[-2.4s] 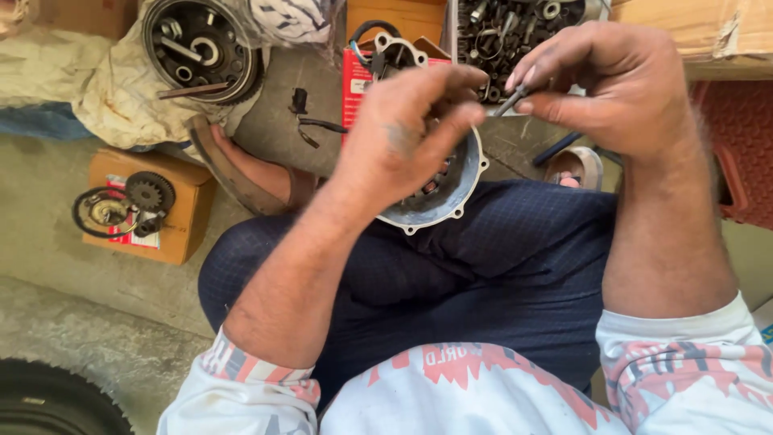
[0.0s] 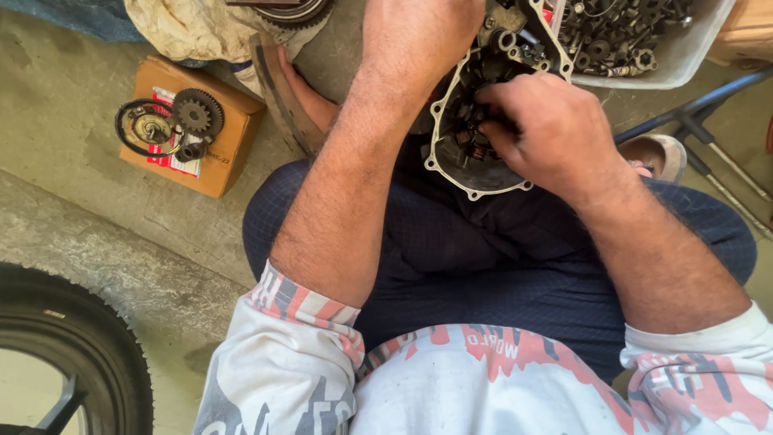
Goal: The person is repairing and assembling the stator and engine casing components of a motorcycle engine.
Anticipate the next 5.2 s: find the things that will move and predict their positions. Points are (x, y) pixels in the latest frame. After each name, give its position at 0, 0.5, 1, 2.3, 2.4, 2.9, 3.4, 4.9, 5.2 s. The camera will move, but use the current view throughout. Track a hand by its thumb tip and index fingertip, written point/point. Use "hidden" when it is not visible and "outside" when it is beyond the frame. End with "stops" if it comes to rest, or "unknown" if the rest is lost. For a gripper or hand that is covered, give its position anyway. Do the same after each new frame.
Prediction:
silver engine cover with stator coils: hidden hidden hidden (523, 91) (527, 93) (495, 104) (514, 91) (524, 83) (532, 81)
blue T-handle socket wrench: (703, 133) (703, 133) (703, 133) outside (726, 14) (568, 59) (582, 66) (636, 30) outside
right hand: (488, 125)/(490, 105) (484, 124)/(496, 113) (728, 87)/(735, 98) outside outside outside/(734, 152) outside (742, 128)/(770, 80) outside

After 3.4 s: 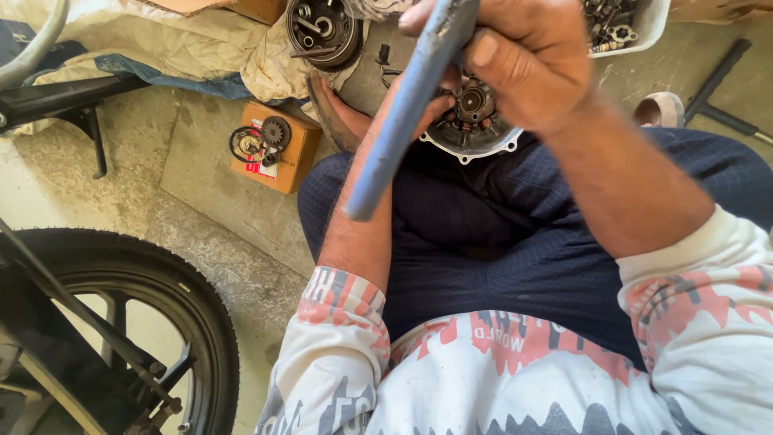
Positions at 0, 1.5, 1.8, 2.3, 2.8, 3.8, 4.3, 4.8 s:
silver engine cover with stator coils: (471, 103) (468, 92) (479, 91) (486, 98) (498, 93) (498, 99) (506, 103) (505, 109)
blue T-handle socket wrench: (437, 48) (411, 38) (444, 57) (630, 45) (373, 109) hidden hidden (653, 42)
left hand: (453, 91)/(447, 65) (456, 108)/(459, 73) (458, 64)/(416, 28) (477, 81)/(449, 56) (487, 78)/(468, 65) (489, 80)/(474, 70) (496, 66)/(486, 65) (493, 43)/(483, 60)
right hand: (494, 44)/(436, 30) (486, 43)/(477, 15) (582, 46)/(505, 37) (728, 83)/(687, 73) (486, 75)/(486, 39) unknown

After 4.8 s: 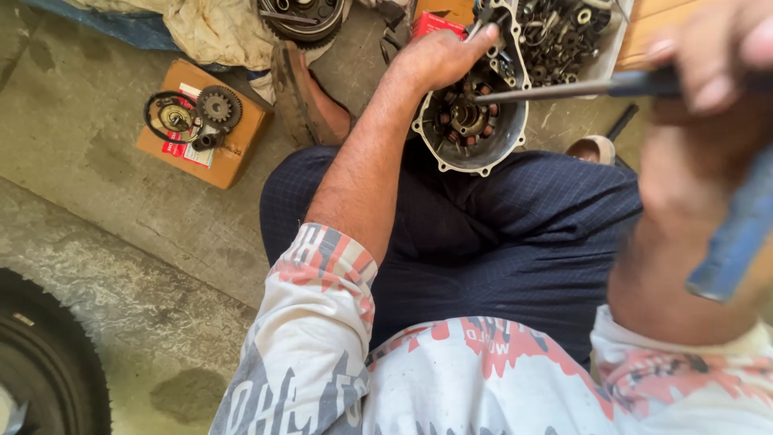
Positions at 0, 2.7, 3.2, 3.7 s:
blue T-handle socket wrench: (634, 83) hidden hidden (640, 65)

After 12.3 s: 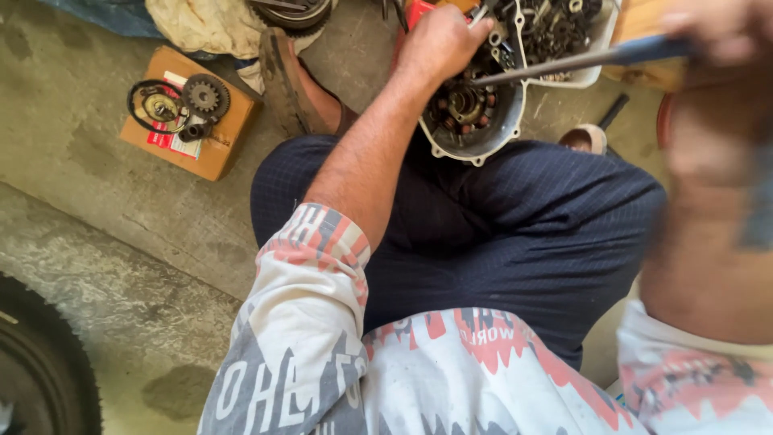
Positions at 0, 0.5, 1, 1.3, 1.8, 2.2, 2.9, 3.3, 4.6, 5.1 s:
silver engine cover with stator coils: (473, 92) (474, 89) (472, 83) (465, 83) (458, 93) (460, 83) (459, 87) stops
blue T-handle socket wrench: hidden hidden (634, 283) (523, 246) (488, 239) stops
left hand: (488, 19)/(461, 26) (491, 18)/(458, 29) (495, 11)/(454, 23) (490, 12)/(448, 28) (478, 19)/(436, 32) (474, 19)/(444, 24) (478, 17)/(440, 32) (474, 22)/(437, 33) (476, 22)/(444, 30) (473, 21)/(443, 27)

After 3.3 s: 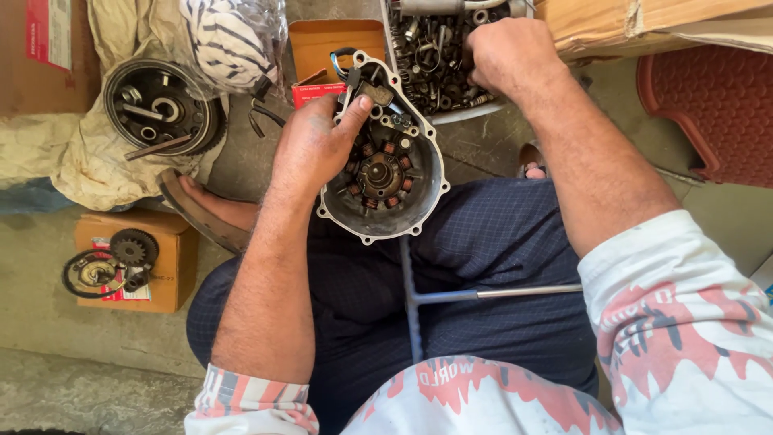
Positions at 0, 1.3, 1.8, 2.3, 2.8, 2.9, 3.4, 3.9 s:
right hand: (476, 81)/(478, 57) (488, 38)/(496, 40) (451, 73)/(479, 61) (438, 88)/(455, 83) (446, 65)/(458, 49) (424, 77)/(418, 59) (481, 81)/(477, 73) (439, 89)/(448, 71)

